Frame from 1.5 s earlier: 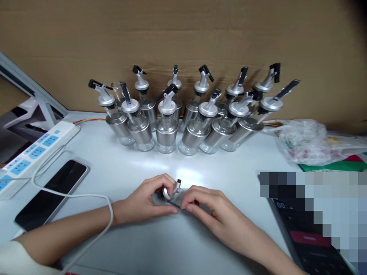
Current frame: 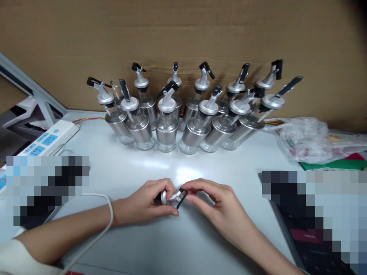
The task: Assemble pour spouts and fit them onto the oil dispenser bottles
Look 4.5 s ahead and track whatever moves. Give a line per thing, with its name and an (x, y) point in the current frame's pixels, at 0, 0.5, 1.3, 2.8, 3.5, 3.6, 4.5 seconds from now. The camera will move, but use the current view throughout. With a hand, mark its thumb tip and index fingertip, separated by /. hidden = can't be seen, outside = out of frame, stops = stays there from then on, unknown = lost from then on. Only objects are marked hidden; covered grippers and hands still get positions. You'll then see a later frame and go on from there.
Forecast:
silver pour spout: (168, 198) (170, 197) (168, 206) (169, 208) stops
black spout lever cap: (181, 199) (181, 201) (180, 206) (179, 211) (179, 208) (179, 209) (177, 207)
left hand: (178, 213)/(163, 201) (180, 215)/(175, 198) (179, 225)/(170, 210) (178, 229)/(169, 211) (178, 228)/(170, 211) (177, 229)/(169, 211) (177, 219)/(168, 212)
right hand: (185, 195)/(180, 192) (184, 195)/(181, 193) (181, 202)/(184, 201) (182, 206)/(181, 213) (179, 206)/(180, 197) (178, 208)/(179, 202) (174, 209)/(178, 204)

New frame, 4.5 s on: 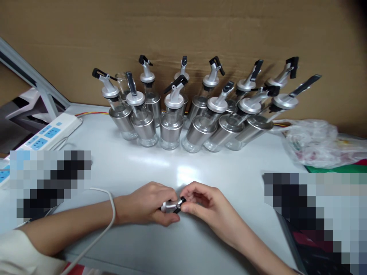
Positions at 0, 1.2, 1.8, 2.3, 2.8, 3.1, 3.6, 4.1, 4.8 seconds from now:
silver pour spout: (169, 207) (166, 161) outside hidden (151, 171) (184, 151) (195, 136) hidden hidden
black spout lever cap: (179, 205) (171, 158) hidden hidden hidden hidden hidden hidden hidden
glass bottle with steel sleeve: (127, 102) (127, 102) (107, 71) outside (159, 198) (169, 190) (168, 189) (174, 194) (173, 207)
left hand: (179, 217)/(170, 209) (162, 194)/(171, 167) (175, 193)/(181, 181) (169, 176)/(176, 174) (163, 161)/(176, 196) (166, 166)/(185, 194) (170, 178)/(174, 204) (171, 182)/(179, 213) (178, 186)/(184, 221)

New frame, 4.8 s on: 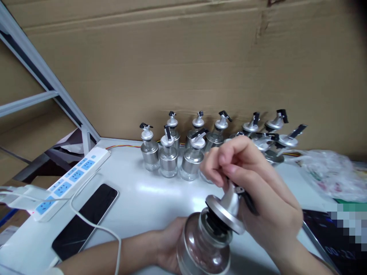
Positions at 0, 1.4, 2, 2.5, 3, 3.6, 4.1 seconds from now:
silver pour spout: (226, 211) (260, 200) (236, 192) (224, 176) (222, 180) (165, 189) (169, 177)
black spout lever cap: (247, 199) hidden hidden hidden hidden (161, 170) (163, 163)
glass bottle with steel sleeve: (204, 248) (215, 239) (206, 234) (204, 225) (204, 226) (187, 241) (186, 231)
left hand: (208, 221)/(222, 265) (197, 213)/(220, 259) (201, 213)/(224, 249) (202, 215)/(223, 238) (204, 218)/(222, 244) (212, 233)/(210, 250) (190, 214)/(217, 245)
right hand: (221, 165)/(227, 172) (259, 161)/(255, 178) (237, 163)/(235, 185) (227, 158)/(227, 170) (223, 162)/(224, 174) (154, 210)/(142, 172) (187, 204)/(152, 182)

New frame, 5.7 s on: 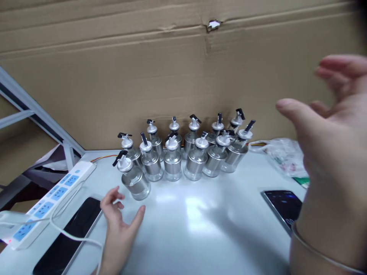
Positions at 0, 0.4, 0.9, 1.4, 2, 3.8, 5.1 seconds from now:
silver pour spout: (124, 163) (122, 156) (127, 141) stops
black spout lever cap: (119, 157) (116, 149) (123, 134) stops
glass bottle with steel sleeve: (135, 182) (132, 173) (135, 159) stops
steel-sleeved oil bottle with spout: (134, 156) (134, 155) (140, 144) stops
left hand: (142, 201)/(119, 186) (137, 175)/(122, 164) (155, 171)/(122, 153) (158, 184)/(156, 169) (176, 183)/(179, 168) outside/(194, 258) (162, 213)/(160, 213)

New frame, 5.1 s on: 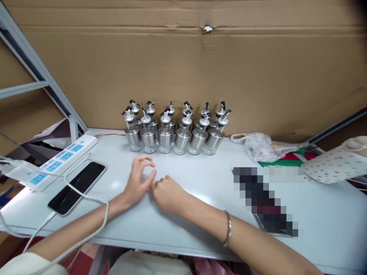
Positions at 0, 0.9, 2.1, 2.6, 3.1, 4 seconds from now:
silver pour spout: (129, 117) (131, 133) (177, 152) (182, 152) (201, 146) (191, 149)
black spout lever cap: (127, 110) (128, 126) (179, 142) (181, 141) (203, 139) (192, 141)
glass bottle with steel sleeve: (134, 137) (137, 152) (169, 194) (171, 193) (139, 161) (133, 137)
left hand: (153, 170)/(152, 169) (147, 152)/(132, 144) (158, 220)/(176, 211) (165, 218)/(173, 214) (153, 170)/(149, 162) (138, 150)/(132, 136)
right hand: (153, 194)/(153, 193) (164, 191)/(161, 178) (183, 157)/(172, 157) (190, 154)/(179, 160) (207, 146)/(200, 151) (195, 149)/(191, 155)

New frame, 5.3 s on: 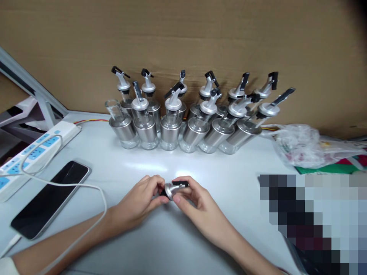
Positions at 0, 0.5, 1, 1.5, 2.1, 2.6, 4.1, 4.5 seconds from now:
silver pour spout: (170, 189) (170, 193) (171, 198) (165, 210) (164, 216) (165, 219) (165, 233) (167, 227)
black spout lever cap: (181, 184) (180, 186) (181, 192) (172, 200) (174, 205) (176, 207) (178, 218) (216, 201)
left hand: (168, 197)/(164, 192) (170, 202)/(164, 197) (174, 219)/(161, 202) (176, 221)/(159, 211) (173, 225)/(160, 218) (173, 227)/(159, 220) (173, 248)/(160, 233) (169, 242)/(162, 226)
right hand: (171, 194)/(172, 186) (178, 192)/(177, 181) (174, 199)/(173, 185) (169, 204)/(176, 200) (173, 206)/(176, 216) (173, 205)/(176, 215) (171, 213)/(183, 219) (220, 183)/(213, 207)

